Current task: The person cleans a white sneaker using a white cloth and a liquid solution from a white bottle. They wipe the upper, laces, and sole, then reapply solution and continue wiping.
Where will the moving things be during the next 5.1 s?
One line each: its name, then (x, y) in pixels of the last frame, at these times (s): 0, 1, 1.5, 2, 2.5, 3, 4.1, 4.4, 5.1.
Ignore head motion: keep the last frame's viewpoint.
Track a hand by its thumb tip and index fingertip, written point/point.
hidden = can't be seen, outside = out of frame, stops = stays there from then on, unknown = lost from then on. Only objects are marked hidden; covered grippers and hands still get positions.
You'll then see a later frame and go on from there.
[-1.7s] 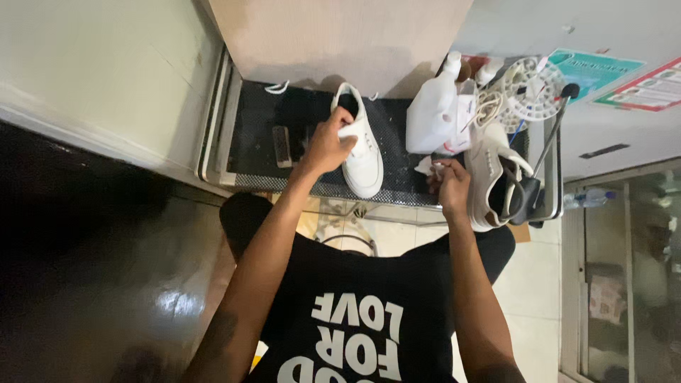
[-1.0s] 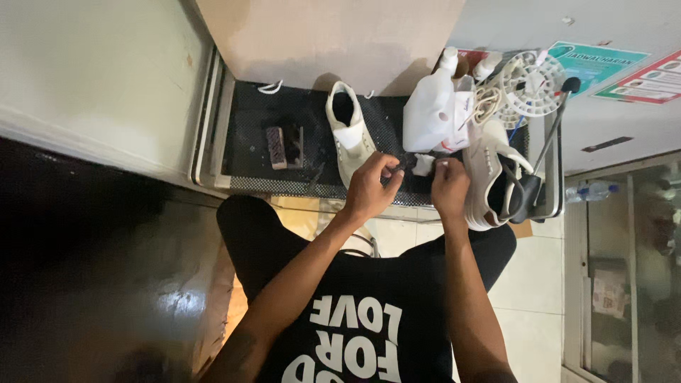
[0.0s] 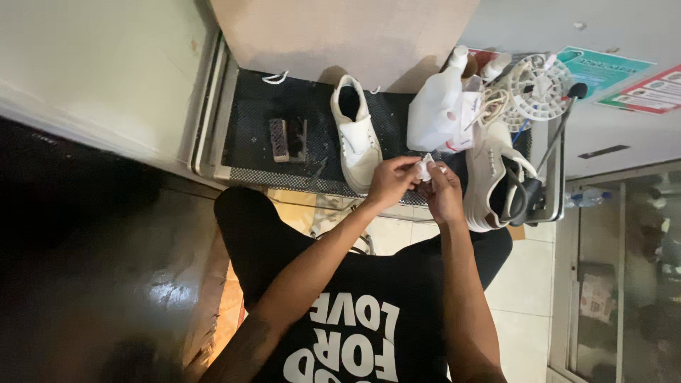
small white cloth: (426, 168) (431, 183) (439, 167) (433, 172) (422, 165) (407, 158) hidden hidden (450, 144)
white plastic solution jug: (434, 113) (434, 113) (434, 113) (434, 113) (434, 113) (434, 113) (436, 106) (443, 113) (416, 90)
small white jug cap: (450, 115) (441, 111) (422, 133) (406, 152) hidden hidden hidden hidden hidden
left hand: (424, 169)/(425, 159) (455, 113)/(458, 110) (460, 119)/(461, 99) (404, 160)/(404, 155) (417, 183)/(425, 175) (404, 167)/(397, 153) (426, 98)/(452, 121) (433, 108)/(458, 122) (465, 124)/(403, 113)
right hand: (429, 167)/(426, 177) (438, 181)/(426, 173) (438, 178)/(447, 162) (439, 170)/(433, 162) (437, 167)/(423, 149) (427, 173)/(427, 151) (450, 130)/(447, 112) (462, 143)/(461, 127) (455, 162)/(467, 147)

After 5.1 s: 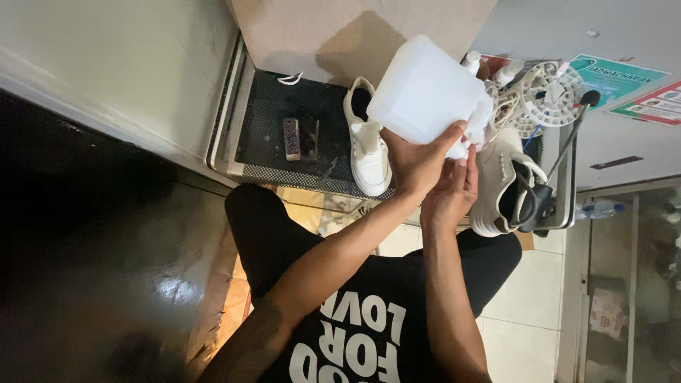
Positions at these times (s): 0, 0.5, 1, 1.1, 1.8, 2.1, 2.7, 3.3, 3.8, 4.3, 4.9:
small white cloth: (459, 149) (471, 138) (474, 139) (475, 132) (489, 129) (491, 133) (485, 157) (480, 153) (454, 166) (442, 174) hidden
white plastic solution jug: (428, 94) (432, 121) (436, 99) (442, 101) (455, 119) (452, 110) stops
small white jug cap: hidden hidden hidden hidden hidden hidden (427, 158) (442, 140) (459, 118) stops
left hand: (474, 128)/(414, 117) (445, 119)/(444, 143) (472, 111)/(421, 110) (452, 112)/(439, 123) (435, 110)/(459, 141) (424, 116)/(467, 135) (426, 169)/(412, 146) (417, 159)/(412, 156) (461, 120)/(468, 115) (455, 139)/(465, 135) (426, 172)/(434, 145)
right hand: (464, 166)/(476, 153) (472, 160)/(483, 145) (467, 160)/(480, 149) (469, 153)/(484, 143) (497, 140)/(501, 129) (494, 139)/(500, 130) (487, 160)/(488, 160) (477, 159)/(485, 151) (467, 170)/(462, 162) (455, 180)/(447, 173) (415, 188)/(421, 181)

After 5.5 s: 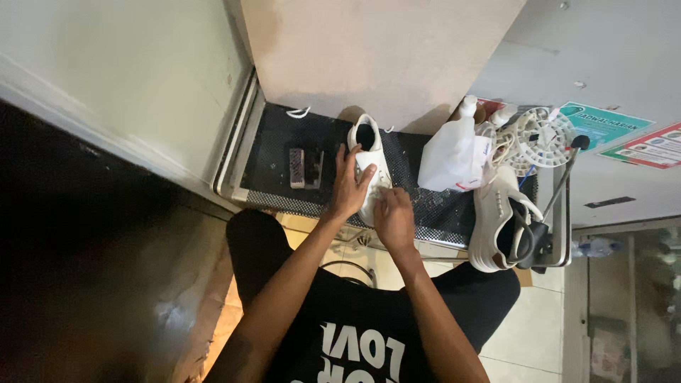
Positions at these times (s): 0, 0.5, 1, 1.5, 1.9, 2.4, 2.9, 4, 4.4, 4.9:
white unlaced sneaker: (370, 166) (369, 173) (379, 166) (392, 177) (397, 182) (397, 179) (394, 169) (394, 165) (394, 167) (399, 170)
small white cloth: hidden (389, 166) (416, 198) (425, 187) (410, 198) (373, 210) (388, 183) (393, 176) (367, 203) (371, 205)
left hand: (376, 171)/(360, 150) (383, 180)/(369, 174) (381, 176)/(385, 175) (401, 207)/(392, 201) (390, 200)/(394, 195) (370, 186)/(385, 183) (368, 190)/(382, 175) (357, 185)/(373, 169) (357, 183)/(372, 172) (366, 188)/(380, 170)
right hand: (380, 206)/(381, 196) (388, 177)/(392, 162) (413, 206)/(423, 197) (420, 195)/(430, 186) (410, 213)/(417, 201) (369, 218)/(368, 210) (391, 197)/(389, 195) (395, 193)/(395, 190) (371, 213)/(368, 205) (394, 194)/(398, 205)

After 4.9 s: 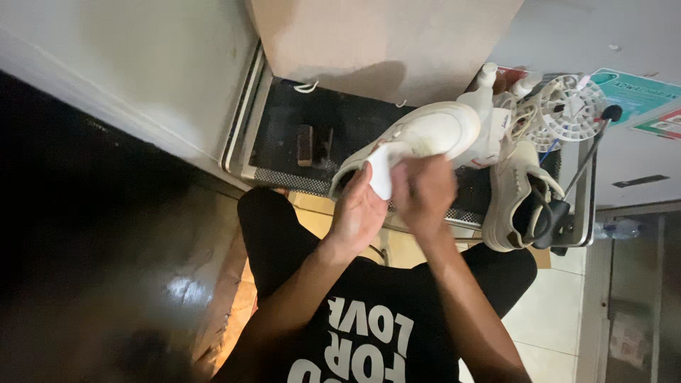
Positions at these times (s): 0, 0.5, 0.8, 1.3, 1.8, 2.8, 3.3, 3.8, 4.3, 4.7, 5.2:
small white cloth: (376, 182) (381, 184) (387, 175) (399, 160) (407, 154) (391, 169) (389, 182) (385, 170) (404, 150) (374, 188) (412, 159)
left hand: (372, 163)/(387, 145) (360, 162)/(378, 157) (371, 171)/(391, 156) (370, 172)/(394, 155) (359, 170)/(392, 159) (349, 160)/(377, 142) (355, 158)/(380, 138) (354, 160)/(379, 142) (355, 161)/(383, 143) (356, 162)/(385, 146) (359, 166)/(393, 149)
right hand: (401, 170)/(405, 181) (377, 200)/(377, 187) (387, 186)/(391, 189) (399, 174)/(406, 169) (406, 162)/(408, 157) (394, 180)/(396, 178) (392, 182)/(397, 185) (379, 184)/(387, 162) (408, 163)/(407, 160) (370, 198)/(380, 205) (415, 169)/(419, 174)

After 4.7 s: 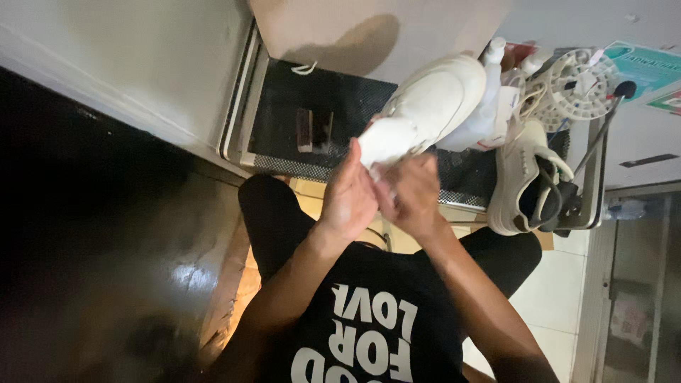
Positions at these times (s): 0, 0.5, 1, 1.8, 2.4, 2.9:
small white cloth: (377, 172) (417, 141) (439, 148) hidden hidden hidden
left hand: (357, 145)/(388, 128) (361, 150)/(397, 131) (365, 150)/(400, 132) (367, 155)/(385, 132) (360, 152)/(387, 135) (362, 147)/(394, 135)
right hand: (373, 184)/(384, 190) (420, 152)/(424, 157) (429, 139)/(437, 148) (404, 153)/(406, 156) (397, 160)/(402, 163) (377, 190)/(385, 192)

